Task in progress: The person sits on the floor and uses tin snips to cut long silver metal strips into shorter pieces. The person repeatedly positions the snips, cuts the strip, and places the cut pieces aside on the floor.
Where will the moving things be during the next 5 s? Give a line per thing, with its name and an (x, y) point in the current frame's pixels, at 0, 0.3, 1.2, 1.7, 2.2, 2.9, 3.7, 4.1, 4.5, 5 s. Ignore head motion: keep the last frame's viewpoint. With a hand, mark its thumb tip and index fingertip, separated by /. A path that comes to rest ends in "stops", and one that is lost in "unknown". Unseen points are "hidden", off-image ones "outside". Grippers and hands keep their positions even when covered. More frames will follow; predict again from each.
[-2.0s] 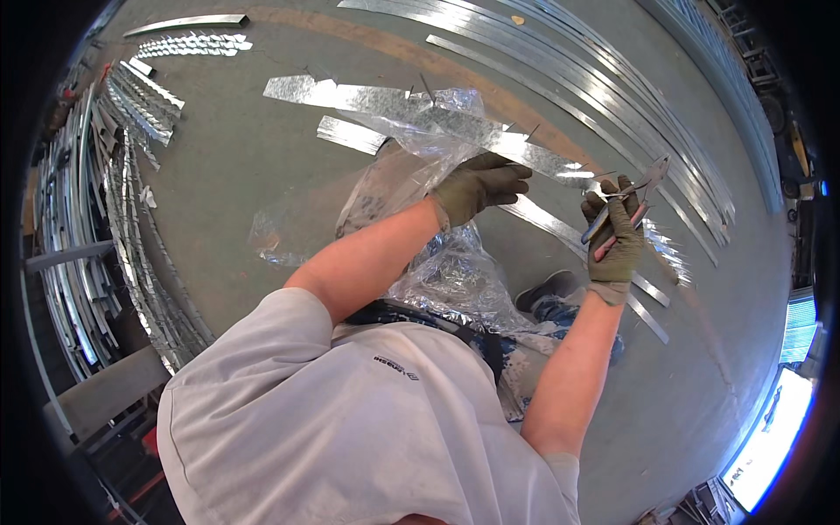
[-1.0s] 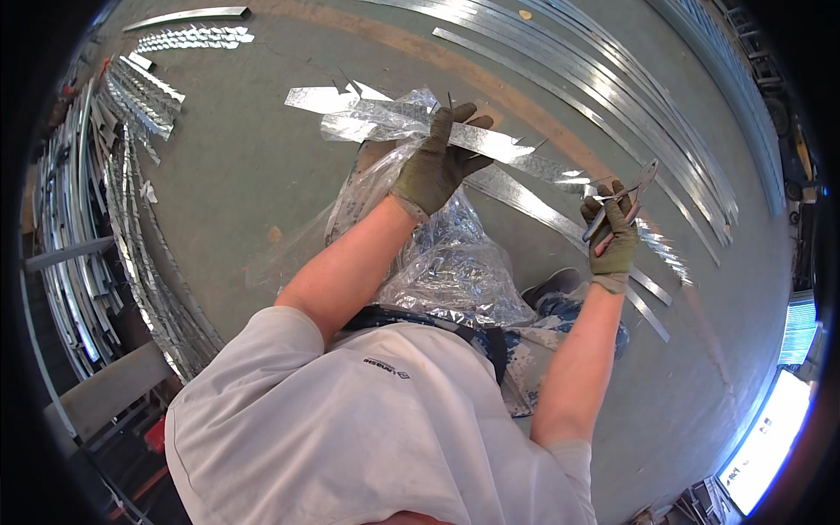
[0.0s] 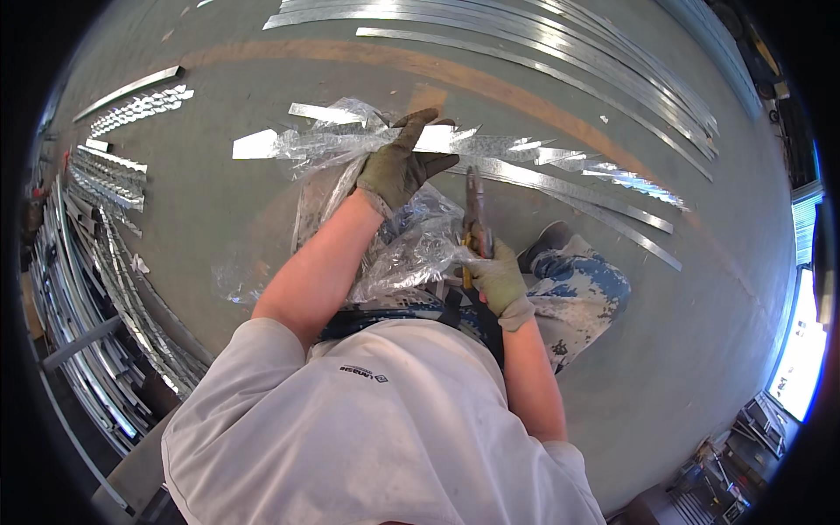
spiked silver metal strip: (483, 146) (484, 148) (490, 150) (490, 151) (490, 152) (490, 150) (493, 153) (498, 153) (505, 147) (506, 151)
pliers with red and yellow handles: (475, 223) (468, 216) (465, 216) (466, 217) (465, 219) (464, 214) (456, 219) (458, 218) (464, 211) (467, 215)
left hand: (416, 118)/(434, 116) (415, 117)/(435, 113) (414, 124)/(435, 121) (415, 124)/(435, 122) (414, 125)/(434, 122) (412, 123)/(435, 121) (434, 130)/(454, 133) (437, 128)/(448, 131) (443, 126)/(460, 127) (444, 130)/(464, 130)
right hand: (459, 246)/(460, 238) (454, 241)/(452, 228) (446, 242)/(452, 230) (451, 240)/(458, 223) (452, 240)/(457, 225) (449, 243)/(450, 229) (439, 243)/(438, 245) (448, 244)/(431, 241) (456, 231)/(435, 230) (449, 232)/(447, 238)

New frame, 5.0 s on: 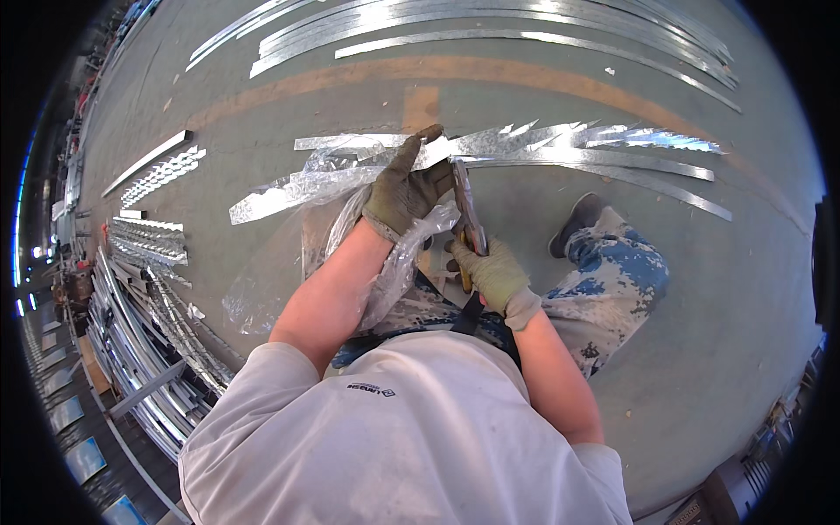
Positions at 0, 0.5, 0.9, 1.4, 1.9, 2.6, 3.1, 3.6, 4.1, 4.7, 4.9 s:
spiked silver metal strip: (488, 142) (486, 144) (478, 140) (483, 136) (491, 129) (451, 116) (473, 112) (474, 140) stops
pliers with red and yellow handles: (469, 220) (466, 218) (466, 222) (481, 205) (491, 185) (502, 175) (562, 166) (548, 204) (464, 220) (455, 219) (453, 220)
left hand: (413, 140)/(438, 132) (409, 141)/(437, 131) (411, 140)/(436, 132) (423, 134)/(445, 125) (445, 126)/(459, 119) (436, 138)/(447, 124) (384, 135)/(399, 117) (378, 129)/(406, 119) (374, 130)/(408, 121) (370, 134)/(404, 124) (368, 134)/(403, 123)
right hand: (451, 243)/(453, 249) (445, 241)/(448, 245) (451, 244)/(445, 237) (471, 233)/(486, 222) (498, 215)/(514, 203) (504, 210)/(518, 196) (562, 199)/(575, 185) (541, 234)/(551, 226) (450, 243)/(458, 238) (440, 237)/(447, 240) (435, 234)/(444, 243)

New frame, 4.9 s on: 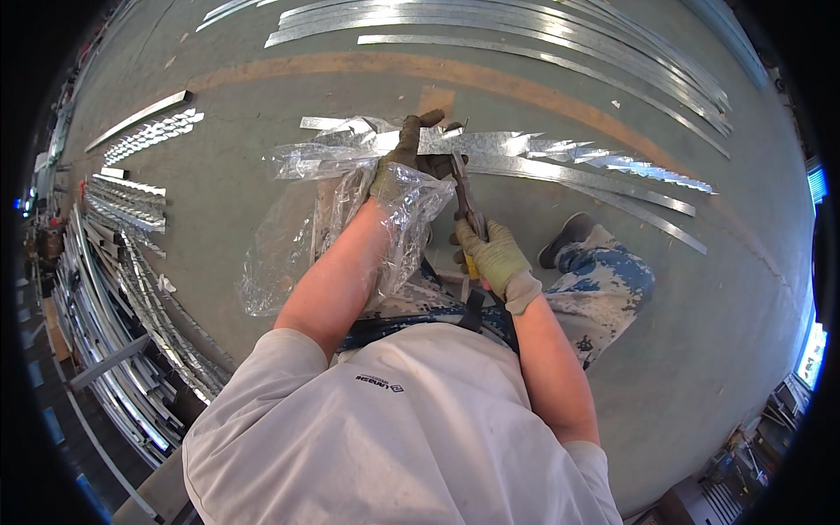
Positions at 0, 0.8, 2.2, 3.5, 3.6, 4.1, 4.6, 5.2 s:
spiked silver metal strip: (501, 143) (507, 145) (526, 145) (522, 143) (521, 140) (525, 139) (536, 135) (536, 135)
pliers with red and yellow handles: (470, 213) (468, 212) (475, 212) (478, 213) (480, 211) (484, 200) (501, 181) (500, 177)
left hand: (408, 117)/(438, 115) (406, 122)/(431, 122) (420, 117)/(442, 116) (422, 118)/(443, 119) (423, 120)/(443, 120) (430, 120)/(447, 119) (457, 120)/(465, 112) (470, 120)/(471, 108)
right hand: (454, 223)/(456, 234) (451, 226)/(449, 241) (458, 229)/(456, 228) (467, 220)/(457, 222) (466, 224)/(457, 221) (470, 217)/(471, 220) (497, 218)/(513, 208) (504, 209)/(513, 210)

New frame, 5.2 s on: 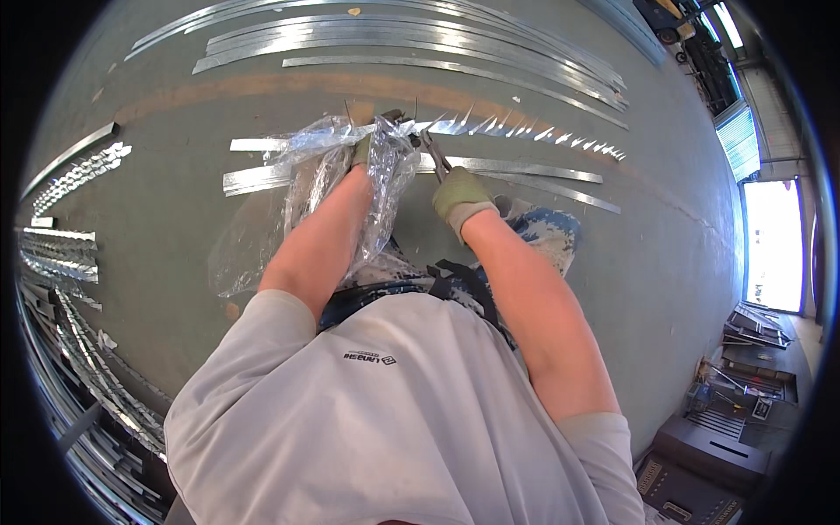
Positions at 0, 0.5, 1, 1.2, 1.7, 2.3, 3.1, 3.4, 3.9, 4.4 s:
spiked silver metal strip: (462, 127) (457, 114) (473, 118) (480, 126) (477, 132) (472, 133) (474, 129) (475, 128) (485, 127) (490, 132)
pliers with red and yellow handles: (438, 163) (455, 158) (481, 160) (476, 170) (433, 197) (412, 194) (414, 193) (414, 189) (414, 190) (418, 197)
left hand: (405, 120)/(403, 111) (406, 121)/(402, 106) (364, 103)/(383, 101) (371, 105)/(391, 113) (367, 106)/(389, 109) (366, 111)/(389, 119) (368, 112)/(390, 118) (366, 112)/(390, 118) (374, 112)/(394, 117) (380, 114)/(396, 119)
right hand: (446, 188)/(452, 189) (455, 185)/(465, 176) (481, 185)/(491, 175) (476, 192)/(486, 182) (428, 209)/(425, 216) (403, 208)/(401, 215) (405, 204)/(399, 214) (417, 205)/(399, 213) (414, 199)/(392, 205) (411, 214)/(403, 217)

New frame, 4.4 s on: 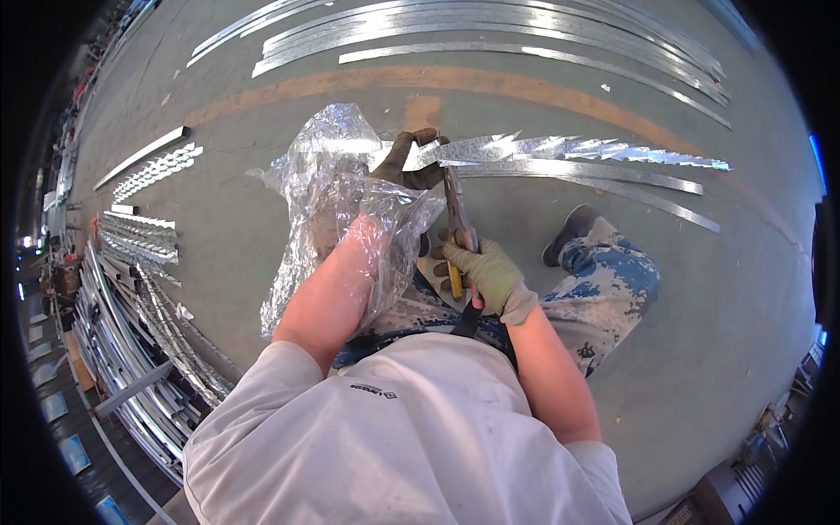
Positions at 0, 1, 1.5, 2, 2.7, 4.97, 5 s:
spiked silver metal strip: (546, 148) (540, 143) (550, 134) (559, 136) (563, 163) (530, 162) (499, 173)
pliers with red and yellow handles: (458, 227) (463, 222) (478, 204) (485, 185) (484, 200) (587, 220) (594, 226)
left hand: (402, 135)/(427, 135) (404, 136)/(430, 138) (417, 133)/(441, 131) (454, 150)/(451, 130) (401, 126)/(443, 123) (266, 134)/(346, 87) (271, 158)/(342, 99)
right hand: (445, 250)/(441, 248) (446, 242)/(443, 232) (468, 233)/(483, 222) (487, 224)/(500, 216) (483, 228)/(501, 220) (606, 212)/(597, 202) (614, 211)/(604, 200)

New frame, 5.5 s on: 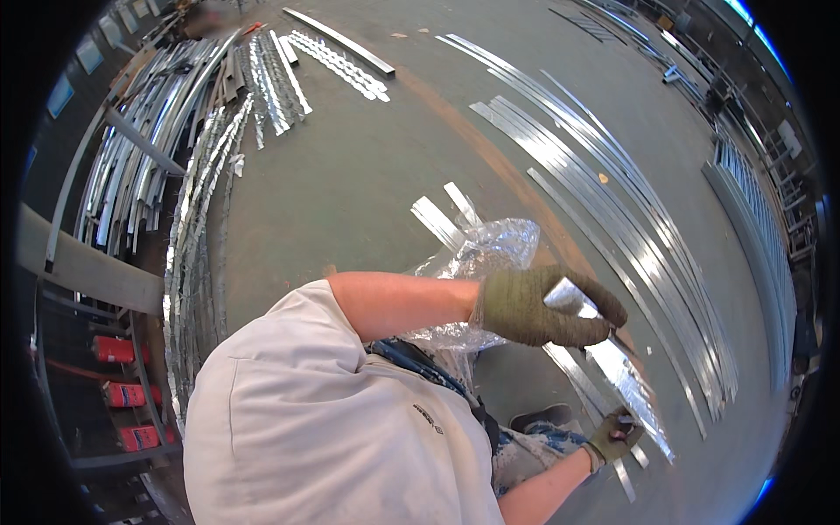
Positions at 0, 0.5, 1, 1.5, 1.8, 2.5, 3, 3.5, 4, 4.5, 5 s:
spiked silver metal strip: (622, 374) (617, 358) (616, 392) (656, 363) (657, 288) (447, 133) (327, 111) (286, 148) (291, 206) (261, 174) (306, 94)
pliers with red and yellow handles: (623, 427) (636, 433) (629, 431) (686, 413) (730, 360) (502, 110) (343, 63) (306, 106) (310, 183) (264, 137) (304, 26)
left hand: (606, 333)/(615, 321) (572, 297)/(593, 287) (519, 355)/(549, 317) (515, 331)/(541, 300) (458, 285)/(484, 253) (349, 299)/(348, 273) (333, 298)/(314, 279) (305, 319)/(280, 292) (310, 377)/(310, 375) (309, 345)/(314, 346) (330, 213)/(335, 219)
right hand: (643, 428)/(643, 417) (654, 434)/(658, 427) (649, 425)/(651, 422) (696, 423)/(690, 417) (718, 361)/(734, 339) (491, 105)/(484, 103) (329, 71)/(329, 70) (291, 109)/(293, 103) (295, 193)/(302, 192) (248, 153)/(254, 147) (288, 49)/(291, 39)

